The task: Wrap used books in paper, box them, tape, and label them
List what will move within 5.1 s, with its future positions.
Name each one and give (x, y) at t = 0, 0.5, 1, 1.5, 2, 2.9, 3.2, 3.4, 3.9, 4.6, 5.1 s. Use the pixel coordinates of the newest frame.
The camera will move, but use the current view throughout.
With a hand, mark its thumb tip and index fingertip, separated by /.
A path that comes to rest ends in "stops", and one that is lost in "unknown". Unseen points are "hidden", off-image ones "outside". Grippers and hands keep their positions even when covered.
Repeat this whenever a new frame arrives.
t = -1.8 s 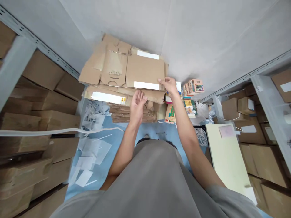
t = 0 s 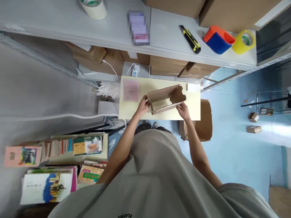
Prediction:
orange and blue tape dispenser: (219, 40) (219, 40) (219, 40) (219, 40) (219, 40) (219, 40) (219, 40) (219, 40) (219, 40) (214, 39) (205, 64)
left hand: (150, 102)/(151, 96) (148, 101)/(149, 97) (155, 95)/(154, 95) (157, 95)/(153, 92) (157, 96)/(153, 95) (155, 101)/(154, 92) (155, 100)/(155, 97) (155, 100)/(155, 97) (154, 98)/(155, 98) (210, 54)/(207, 48) (192, 81)/(188, 79)
right hand: (175, 105)/(177, 104) (178, 102)/(176, 102) (182, 94)/(181, 101) (179, 93)/(177, 99) (177, 94)/(178, 97) (178, 98)/(179, 91) (178, 98)/(177, 97) (178, 98)/(176, 98) (180, 96)/(176, 98) (216, 41)/(218, 36) (205, 67)/(201, 68)

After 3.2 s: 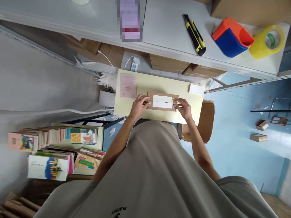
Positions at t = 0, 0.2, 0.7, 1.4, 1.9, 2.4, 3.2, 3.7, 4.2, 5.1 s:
small brown cardboard box with white labels: (163, 102) (162, 102) (162, 101) (157, 100) (157, 100) (157, 100) (157, 100) (157, 100) (157, 100) (152, 100)
orange and blue tape dispenser: (232, 38) (232, 38) (232, 38) (226, 38) (207, 72) (164, 96) (158, 105) (160, 103) (156, 103) (156, 104)
left hand: (149, 103)/(150, 98) (150, 102)/(150, 99) (149, 100)/(150, 99) (214, 61)/(213, 52) (186, 93)/(184, 89) (158, 106)/(157, 104) (147, 99)/(146, 103) (142, 96)/(142, 101) (149, 98)/(149, 102) (161, 111)/(154, 99)
right hand: (174, 104)/(174, 101) (174, 103)/(173, 101) (175, 102)/(173, 102) (228, 42)/(233, 35) (205, 78)/(202, 76) (160, 103)/(165, 100) (148, 108)/(162, 107) (149, 106)/(168, 108) (145, 105)/(162, 107) (146, 107)/(161, 109)

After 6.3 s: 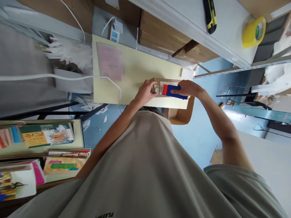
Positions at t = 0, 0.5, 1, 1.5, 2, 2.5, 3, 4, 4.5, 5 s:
small brown cardboard box with white labels: (160, 87) (160, 87) (156, 89) (157, 89) (157, 88) (171, 87) (171, 87) (163, 88) (152, 78) (151, 79)
orange and blue tape dispenser: (173, 91) (172, 91) (199, 91) (189, 91) (182, 90) (239, 36) (237, 21) (236, 25) stops
left hand: (155, 94)/(157, 84) (153, 86)/(151, 86) (143, 86)/(142, 87) (144, 86)/(143, 86) (144, 86)/(140, 83) (225, 56)/(233, 43) (191, 66)/(194, 50) (147, 84)/(147, 91) (134, 93)/(138, 90) (136, 74)/(138, 67)
right hand: (170, 92)/(179, 93) (168, 92)/(173, 90) (193, 93)/(200, 96) (185, 92)/(190, 92) (181, 92)/(183, 92) (232, 50)/(231, 41) (235, 39)/(228, 35) (177, 88)/(171, 87) (163, 94)/(162, 94) (166, 79)/(165, 80)

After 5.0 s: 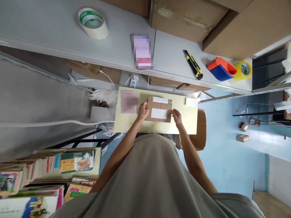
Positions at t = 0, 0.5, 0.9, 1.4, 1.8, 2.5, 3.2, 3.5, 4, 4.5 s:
small brown cardboard box with white labels: (160, 110) (160, 103) (160, 109) (161, 110) (166, 109) stops
pink wrapped book: (129, 102) (129, 102) (129, 102) (129, 102) (129, 102) (130, 102) (145, 104) (161, 100) (167, 103) (162, 108)
left hand: (147, 108)/(149, 102) (141, 108)/(143, 107) (147, 108)/(145, 105) (144, 106)/(144, 105) (126, 107)/(123, 104) (126, 107)/(126, 103) (133, 108)/(136, 109) (154, 104)/(151, 104) (158, 100)/(160, 96) (158, 108)/(160, 106)
right hand: (172, 110)/(172, 109) (179, 108)/(172, 110) (172, 107)/(172, 110) (174, 105)/(174, 106) (145, 111)/(144, 106) unknown

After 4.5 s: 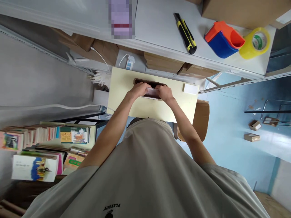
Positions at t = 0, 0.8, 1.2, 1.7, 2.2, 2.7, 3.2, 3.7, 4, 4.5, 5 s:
small brown cardboard box with white labels: (151, 88) (146, 90) (147, 90) (148, 91) (156, 96) (159, 99) (153, 98) stops
orange and blue tape dispenser: (224, 40) (224, 40) (224, 40) (224, 40) (224, 40) (224, 40) (224, 40) (219, 37) (214, 55) (170, 89) (152, 103)
left hand: (149, 92)/(152, 90) (144, 97)/(134, 84) (147, 100)/(141, 88) (140, 89)/(138, 84) (145, 95)/(146, 92) (147, 96)/(147, 96) (159, 87)/(162, 84) (209, 59)/(211, 56) (186, 84)/(186, 81) (165, 101)/(163, 100) (145, 91)/(148, 94)
right hand: (159, 90)/(155, 89) (170, 94)/(169, 90) (156, 96)/(157, 90) (163, 92)/(163, 86) (168, 100)/(168, 97) (171, 100)/(170, 100) (181, 91)/(178, 89) (217, 40)/(221, 39) (207, 67)/(210, 61) (167, 97)/(169, 95) unknown

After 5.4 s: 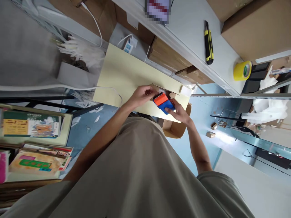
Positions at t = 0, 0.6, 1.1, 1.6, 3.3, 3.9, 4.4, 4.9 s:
small brown cardboard box with white labels: (157, 91) (157, 91) (157, 91) (157, 91) (155, 97) (161, 101) (159, 101) (163, 104)
orange and blue tape dispenser: (164, 104) (178, 102) (167, 94) (164, 94) (162, 100) (173, 103) (171, 103) (191, 110)
left hand: (159, 91)/(156, 94) (145, 84)/(142, 89) (146, 90)/(147, 92) unknown
right hand: (163, 109)/(168, 106) (173, 102)/(182, 106) (166, 94)/(175, 98) (162, 94)/(171, 98) (159, 101)/(168, 103) (171, 103)/(175, 103) (170, 103)/(172, 101) (189, 110)/(194, 112)

